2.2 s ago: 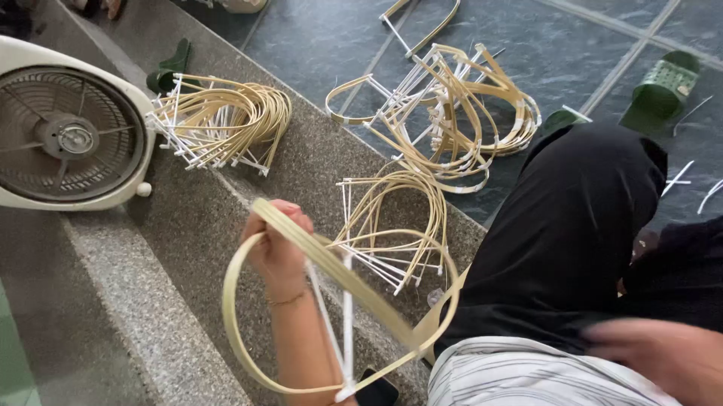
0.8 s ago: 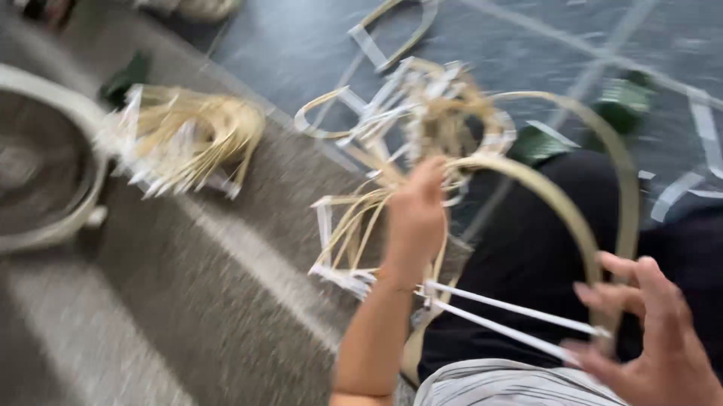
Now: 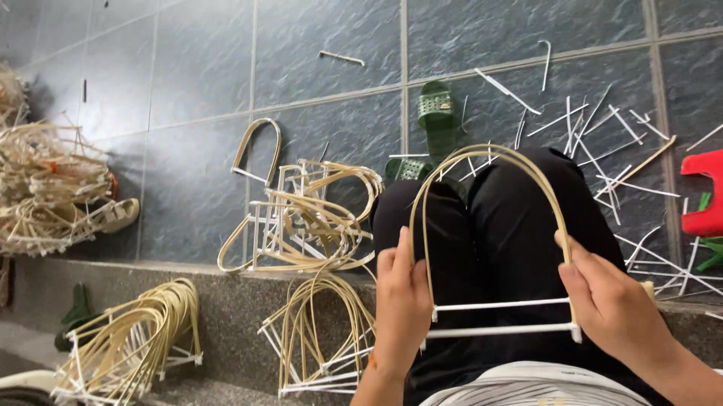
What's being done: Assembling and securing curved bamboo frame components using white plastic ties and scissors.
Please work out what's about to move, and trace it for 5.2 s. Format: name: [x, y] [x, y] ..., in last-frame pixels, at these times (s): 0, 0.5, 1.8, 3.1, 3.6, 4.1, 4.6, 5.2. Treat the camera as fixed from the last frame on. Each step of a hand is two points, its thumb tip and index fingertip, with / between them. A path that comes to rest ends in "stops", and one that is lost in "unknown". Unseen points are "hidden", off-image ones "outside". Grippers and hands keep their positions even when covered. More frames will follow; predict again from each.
bunch of curved bamboo frames with white crossbars: [495, 239] [495, 232] [446, 217] [494, 237] stops
left hand: [420, 264]/[405, 229] [427, 241]/[415, 219] [397, 403]/[408, 352] [426, 262]/[415, 240] [424, 258]/[415, 237] stops
right hand: [562, 271]/[557, 238] [553, 253]/[563, 223] [566, 324]/[606, 260] [558, 256]/[560, 217] [555, 257]/[561, 216] [554, 254]/[559, 214] [553, 252]/[556, 212] [553, 254]/[565, 210]

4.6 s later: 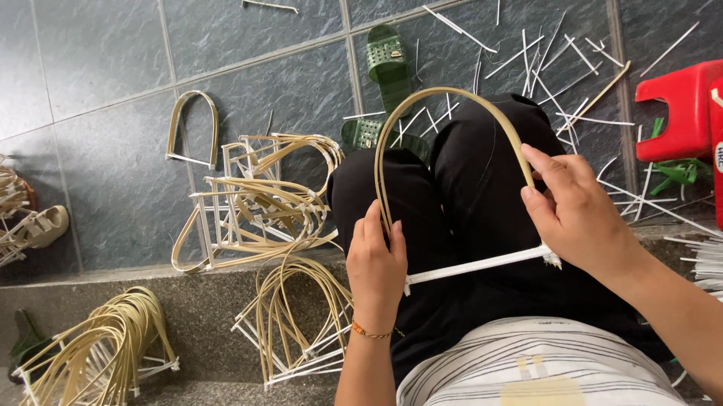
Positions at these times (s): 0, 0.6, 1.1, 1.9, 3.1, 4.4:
bunch of curved bamboo frames with white crossbars: [461, 185] [458, 185] [462, 185] [467, 183] [456, 182] [441, 199]
left hand: [394, 223]/[376, 201] [390, 219]/[375, 199] [390, 220]/[376, 197] [398, 223]/[378, 196] [379, 230]/[377, 213] [382, 213]/[396, 200]
right hand: [524, 194]/[524, 150] [524, 196]/[532, 146] [530, 201]/[521, 173] [535, 201]/[524, 174] [535, 214]/[523, 173] [493, 198]/[502, 178]

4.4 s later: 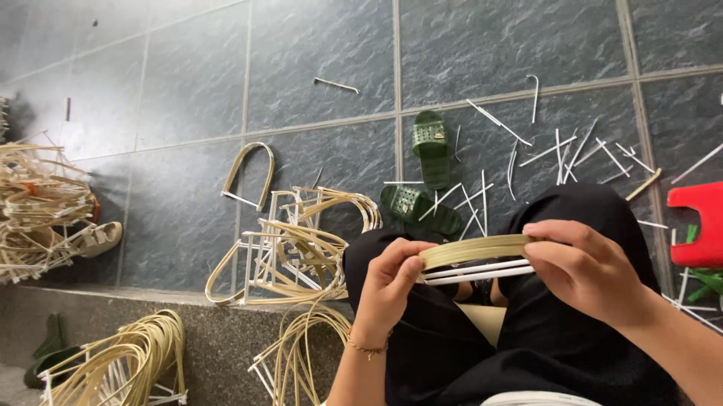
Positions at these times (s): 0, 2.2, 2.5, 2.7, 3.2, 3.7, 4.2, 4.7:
bunch of curved bamboo frames with white crossbars: [477, 255] hidden hidden [449, 242] [498, 263] [493, 277] [506, 281] [492, 278]
white plastic tie strip: hidden outside outside outside [642, 362] [639, 345] [455, 197] [488, 283]
right hand: [525, 263]/[536, 245] outside outside/[717, 336] [695, 293]/[678, 285] [519, 315]/[526, 305] [495, 309]/[498, 304] [463, 252]/[485, 263] [500, 318]/[493, 323]

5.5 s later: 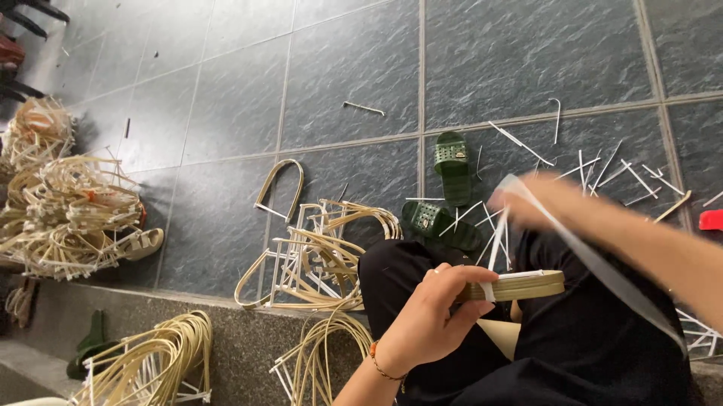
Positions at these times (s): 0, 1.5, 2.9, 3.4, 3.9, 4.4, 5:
bunch of curved bamboo frames with white crossbars: [508, 286] [501, 282] [489, 290] [501, 291] [508, 298] [512, 296] [503, 288]
white plastic tie strip: [520, 197] [521, 231] [541, 301] [510, 241] [486, 248] [478, 240] [562, 241]
left hand: [488, 309]/[492, 282] [484, 306]/[488, 278] [494, 315]/[493, 290] [491, 313]/[496, 286] [495, 321]/[503, 290] [498, 322]/[503, 290] [493, 311]/[495, 285]
right hand: [496, 208]/[512, 226] [540, 253]/[545, 257] [510, 306]/[509, 298] [501, 259]/[511, 270] [484, 271]/[513, 309] [475, 257]/[497, 275] [547, 271]/[550, 245]

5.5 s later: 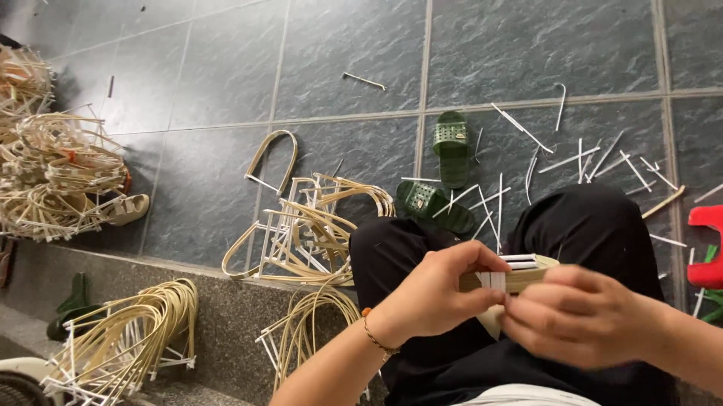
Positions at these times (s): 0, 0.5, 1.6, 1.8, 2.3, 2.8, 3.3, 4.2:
white plastic tie strip: [495, 282] [424, 226] [559, 241] [536, 219] [484, 279] [562, 197] [547, 265] [486, 221]
left hand: [502, 295]/[502, 272] [482, 302]/[467, 270] [499, 308]/[504, 279] [511, 301]/[500, 274] [493, 296]/[493, 269] [509, 289]/[490, 264] [518, 291]/[487, 261] [510, 262]/[479, 239]
right hand: [517, 327]/[505, 318] [437, 253]/[451, 256] [541, 259]/[538, 262] [518, 245]/[514, 256] [515, 311]/[509, 306] [578, 160]/[572, 152] [514, 265]/[499, 250] [520, 263]/[515, 236]

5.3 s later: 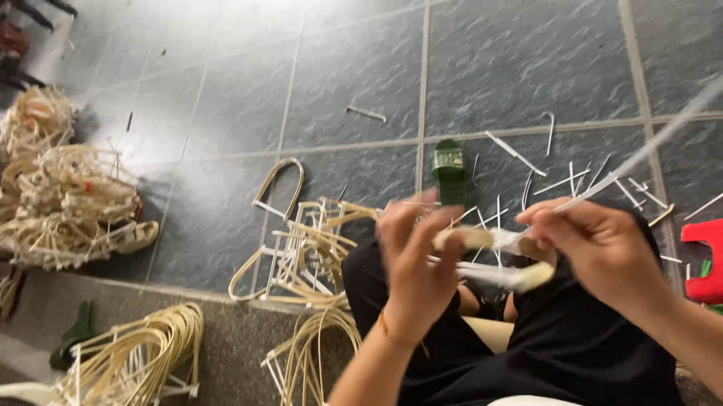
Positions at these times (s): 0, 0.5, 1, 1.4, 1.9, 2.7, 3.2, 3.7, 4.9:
bunch of curved bamboo frames with white crossbars: [493, 253] [503, 262] [517, 285] [489, 281] [495, 275] [508, 275] [514, 278] [542, 281] [588, 293]
white plastic tie strip: [582, 197] [584, 232] [596, 265] [571, 314] [520, 274] [590, 317] [415, 215] [484, 278] [510, 288]
left hand: [443, 242]/[439, 252] [474, 288]/[448, 224] [517, 306]/[511, 270] [449, 280]/[445, 241] [401, 287]/[355, 227] [490, 286]/[501, 253] [424, 247]/[433, 241] [471, 278]/[481, 273] [498, 283]/[509, 282]
right hand: [536, 235]/[521, 233] [567, 240]/[536, 245] [579, 274]/[554, 275] [554, 318]/[543, 321] [572, 295]/[553, 300] [546, 314]/[535, 313] [548, 285]/[538, 272] [519, 279]/[520, 273] [517, 302]/[508, 285]

